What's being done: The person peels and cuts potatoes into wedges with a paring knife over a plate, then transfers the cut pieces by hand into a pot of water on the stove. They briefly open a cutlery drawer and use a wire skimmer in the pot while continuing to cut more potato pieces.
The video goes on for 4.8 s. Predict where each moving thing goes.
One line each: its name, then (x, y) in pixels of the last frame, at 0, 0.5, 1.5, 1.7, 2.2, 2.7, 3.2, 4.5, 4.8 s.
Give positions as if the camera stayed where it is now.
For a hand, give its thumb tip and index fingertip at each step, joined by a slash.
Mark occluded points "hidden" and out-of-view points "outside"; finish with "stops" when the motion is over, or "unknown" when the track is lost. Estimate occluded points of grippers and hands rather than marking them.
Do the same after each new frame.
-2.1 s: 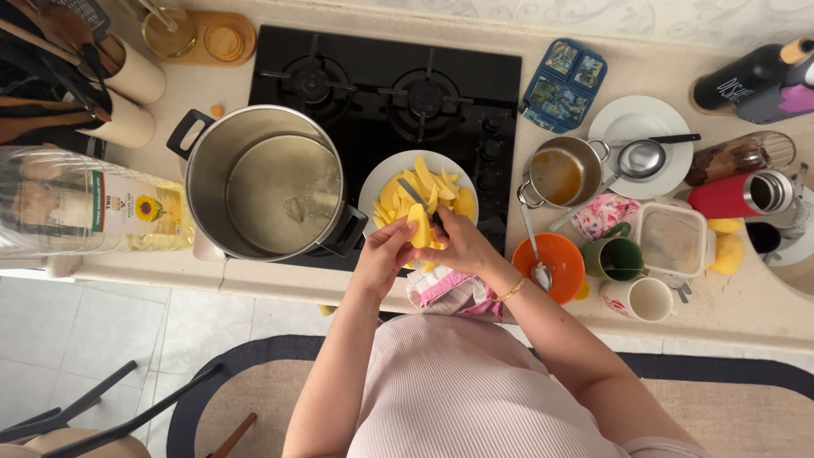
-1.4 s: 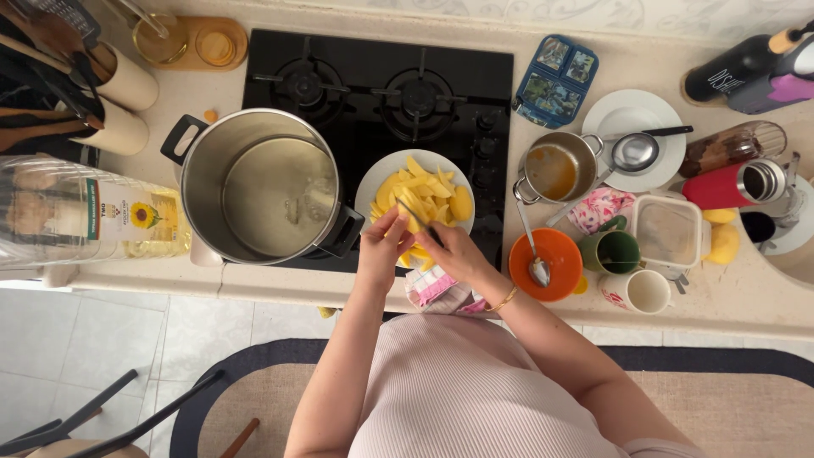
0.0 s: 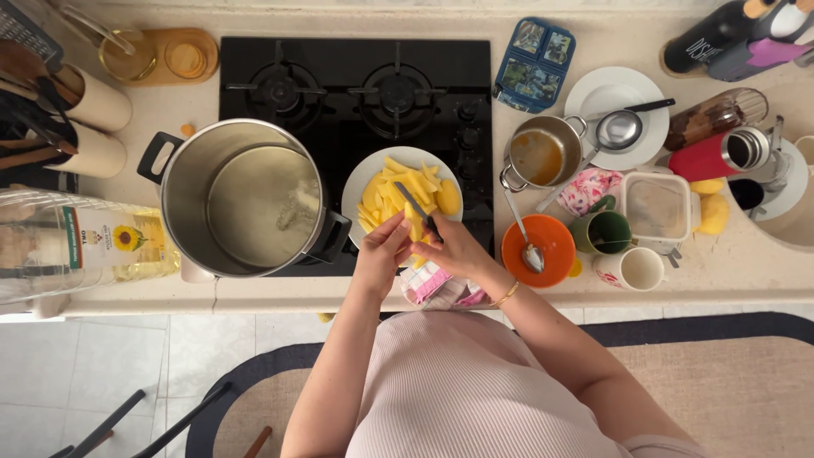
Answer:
black-handled paring knife: (418, 211) (407, 215) (469, 180) (468, 174) (494, 195) (479, 198) (485, 196) (468, 210) (470, 212)
peeled potato half: (448, 197) (448, 197) (448, 197) (454, 193) (467, 186) (415, 223) (400, 223) stops
left hand: (403, 224)/(410, 213) (405, 221)/(403, 210) (400, 216)/(394, 203) (429, 229)/(403, 194) (437, 225)/(421, 199) (431, 219)/(423, 209) (415, 219)/(409, 212) (407, 217)/(405, 209) (410, 212)/(409, 207)
right hand: (412, 245)/(427, 228) (409, 238)/(426, 242) (446, 207)/(462, 210) (450, 200)/(476, 187) (468, 197)/(477, 185) (487, 221)/(491, 200) (491, 221)/(494, 213) (441, 214)/(460, 203) (447, 217)/(462, 215)

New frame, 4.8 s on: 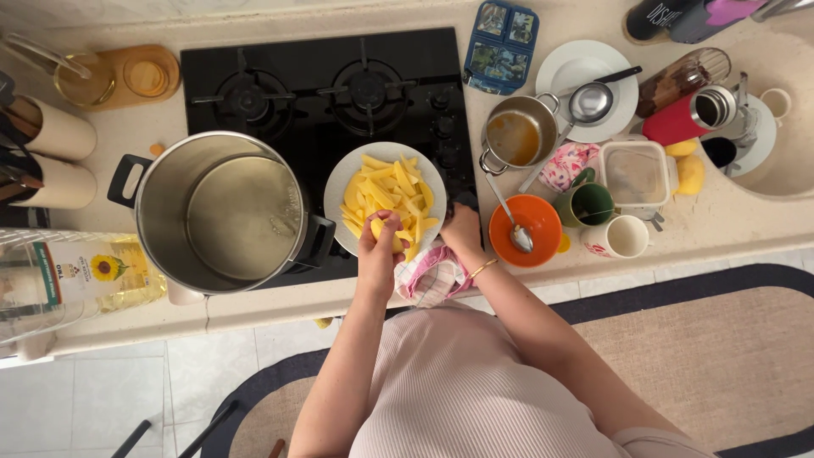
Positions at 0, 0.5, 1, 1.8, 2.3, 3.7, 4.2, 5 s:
black-handled paring knife: (453, 209) (462, 172) (434, 219) (392, 218) (388, 211) (399, 233) (400, 215) (404, 218)
peeled potato half: (380, 229) (403, 213) (396, 222) (395, 234) (392, 232) (385, 223) (397, 226) (396, 221)
left hand: (393, 219)/(391, 214) (407, 222)/(404, 206) (384, 233)/(377, 204) (385, 232)/(388, 218) (381, 233)/(385, 217) (380, 228)/(378, 212) (386, 227)/(387, 214) (391, 223)/(389, 212)
right hand: (430, 217)/(445, 212) (443, 196)/(456, 183) (409, 245)/(403, 213) (403, 261)/(408, 220) (399, 262)/(408, 218) (400, 241)/(420, 242) (401, 251)/(421, 229) (403, 241)/(425, 236)

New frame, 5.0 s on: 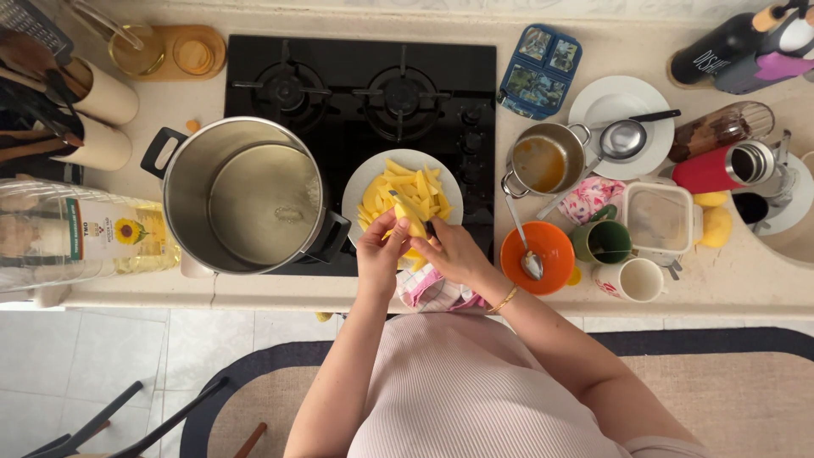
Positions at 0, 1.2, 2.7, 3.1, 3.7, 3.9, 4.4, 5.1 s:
black-handled paring knife: (417, 219) hidden (405, 222) (422, 222) (441, 190) (489, 196) (479, 217) (477, 242)
pink and white kitchen towel: (436, 290) (436, 290) (436, 290) (436, 290) (436, 290) (436, 290) (436, 290) (460, 295)
left hand: (403, 221)/(403, 210) (410, 220)/(400, 210) (405, 230)/(405, 223) (406, 234)/(405, 229) (416, 215)/(397, 208) (422, 213)/(408, 206) (455, 285)/(451, 260) (444, 263)/(443, 253)
right hand: (411, 241)/(435, 240) (420, 227)/(412, 234) (415, 236)/(427, 249) (424, 233)/(437, 245) (428, 200)/(453, 211) (468, 207)/(479, 213) (459, 242)/(466, 230) (454, 248)/(460, 243)

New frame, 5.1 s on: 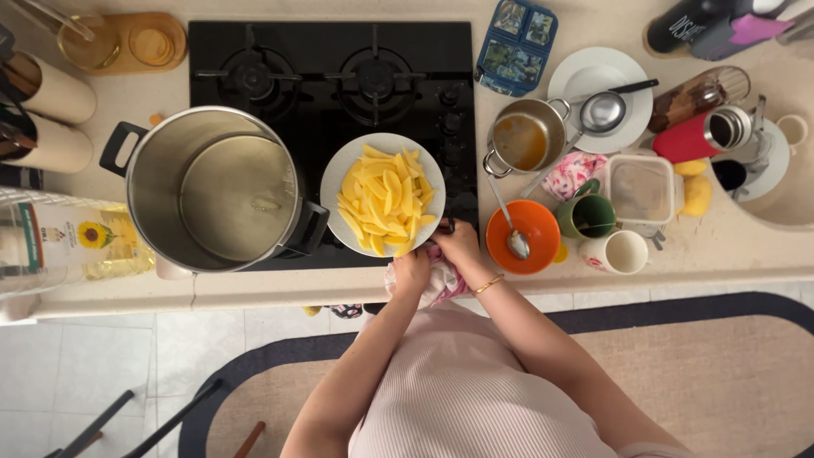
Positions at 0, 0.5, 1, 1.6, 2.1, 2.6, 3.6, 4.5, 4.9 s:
black-handled paring knife: (452, 221) (449, 223) (445, 221) (459, 176) (435, 155) (463, 168) (487, 117) (235, 101) (228, 100)
white deep plate: (383, 195) (383, 195) (383, 195) (383, 195) (381, 202) (396, 191) (419, 202) (255, 194) (250, 191)
pile of potato wedges: (385, 198) (385, 198) (385, 198) (385, 198) (385, 198) (395, 198) (421, 212) (241, 206) (237, 199)
left hand: (420, 245)/(418, 234) (421, 241)/(416, 239) (425, 248)/(423, 239) (378, 226)/(381, 211) (363, 201)/(354, 172) (363, 260)/(354, 249) (362, 251)/(296, 211) (194, 239)/(129, 216) (198, 225)/(126, 214)
right hand: (428, 229)/(434, 224) (427, 225)/(429, 228) (424, 227)/(441, 227) (441, 194)/(444, 190) (422, 180)/(427, 175) (447, 185)/(443, 191) (472, 153)/(470, 165) (243, 137)/(255, 150) (237, 135)/(252, 148)

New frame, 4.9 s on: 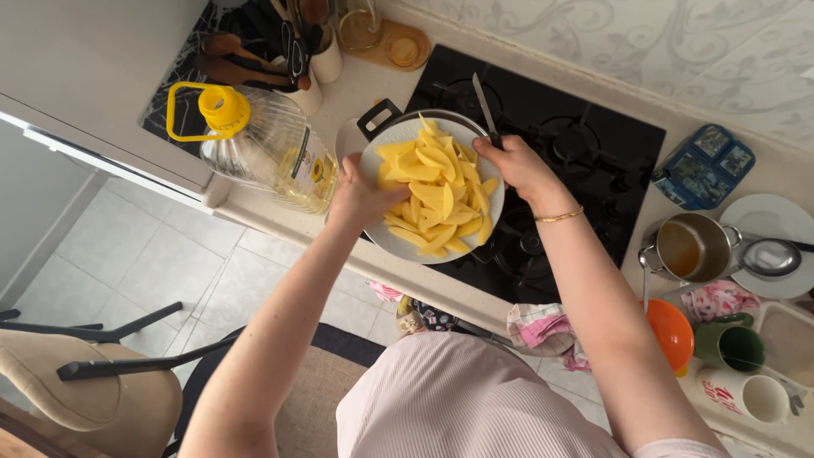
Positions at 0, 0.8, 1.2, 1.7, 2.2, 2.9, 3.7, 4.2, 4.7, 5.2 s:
black-handled paring knife: (487, 114) (485, 112) (484, 111) (462, 105) (452, 117) (501, 126) (563, 137) (684, 272) (581, 265) (529, 281)
white deep plate: (430, 190) (425, 182) (423, 183) (414, 183) (391, 174) (380, 168) (424, 143) (579, 253) (520, 262) (545, 253)
pile of potato wedges: (435, 188) (431, 182) (430, 183) (420, 181) (403, 174) (423, 179) (435, 196) stops
whole peeled potato: hidden (384, 188) (372, 184) (361, 191) (356, 174) (355, 144) (369, 161) (518, 259) (528, 237) (528, 237)
left hand: (410, 191)/(356, 157) (403, 181)/(361, 159) (379, 168)/(352, 159) (364, 178)/(375, 181) (361, 162)/(353, 153) (378, 152)/(348, 141) (381, 149)/(372, 134) (530, 252)/(528, 248) (504, 273)/(469, 261) (491, 318)/(464, 301)
right hand: (476, 141)/(474, 157) (473, 137)/(469, 154) (473, 136)/(468, 151) (455, 132)/(455, 147) (465, 137)/(468, 121) (485, 178)/(482, 158) (557, 156)/(545, 154) (660, 278)/(647, 272) (577, 266)/(579, 264) (548, 304)/(546, 283)

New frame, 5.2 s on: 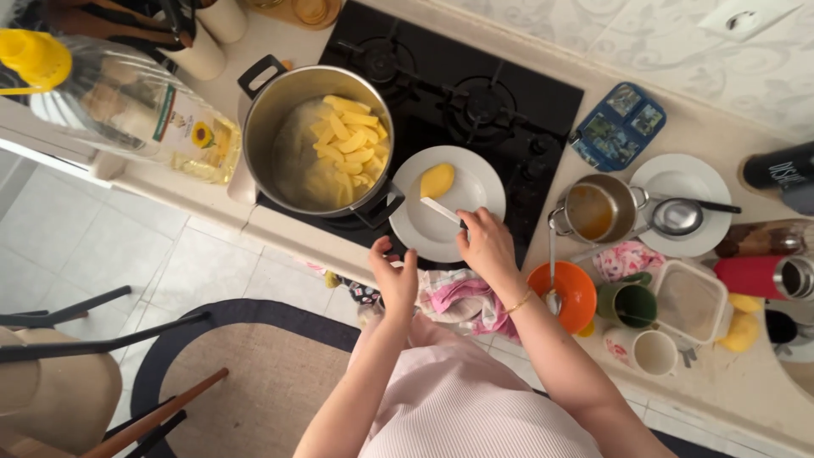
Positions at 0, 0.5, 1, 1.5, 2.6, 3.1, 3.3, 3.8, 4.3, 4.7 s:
black-handled paring knife: (453, 216) (483, 190) stops
pink and white kitchen towel: (460, 300) (461, 277) (510, 304) stops
white utensil drawer: hidden hidden hidden (583, 391) (585, 431) (592, 457) stops
white drawer with black cutlery tray: hidden hidden hidden (657, 450) (657, 450) (657, 450) (657, 450) (601, 369) (572, 342) (572, 342)
wire skimmer: hidden hidden hidden hidden hidden hidden hidden hidden (525, 368) (541, 375)
left hand: (412, 251)/(387, 238) (455, 308)/(461, 281) (500, 404)/(519, 379) (519, 384)/(527, 362) (500, 384)/(505, 367) (514, 382)/(514, 367) (520, 380)/(514, 379) (527, 328)/(521, 321) (511, 379)/(519, 352) (501, 373)/(517, 353)
right hand: (462, 232)/(460, 211) (481, 283)/(496, 266) (529, 376)/(543, 360) (523, 363)/(528, 350) (501, 407)/(506, 413) (524, 376)/(522, 373) (508, 359)/(509, 359) (509, 360)/(520, 362) (522, 387)/(525, 382) (528, 405)/(530, 398)

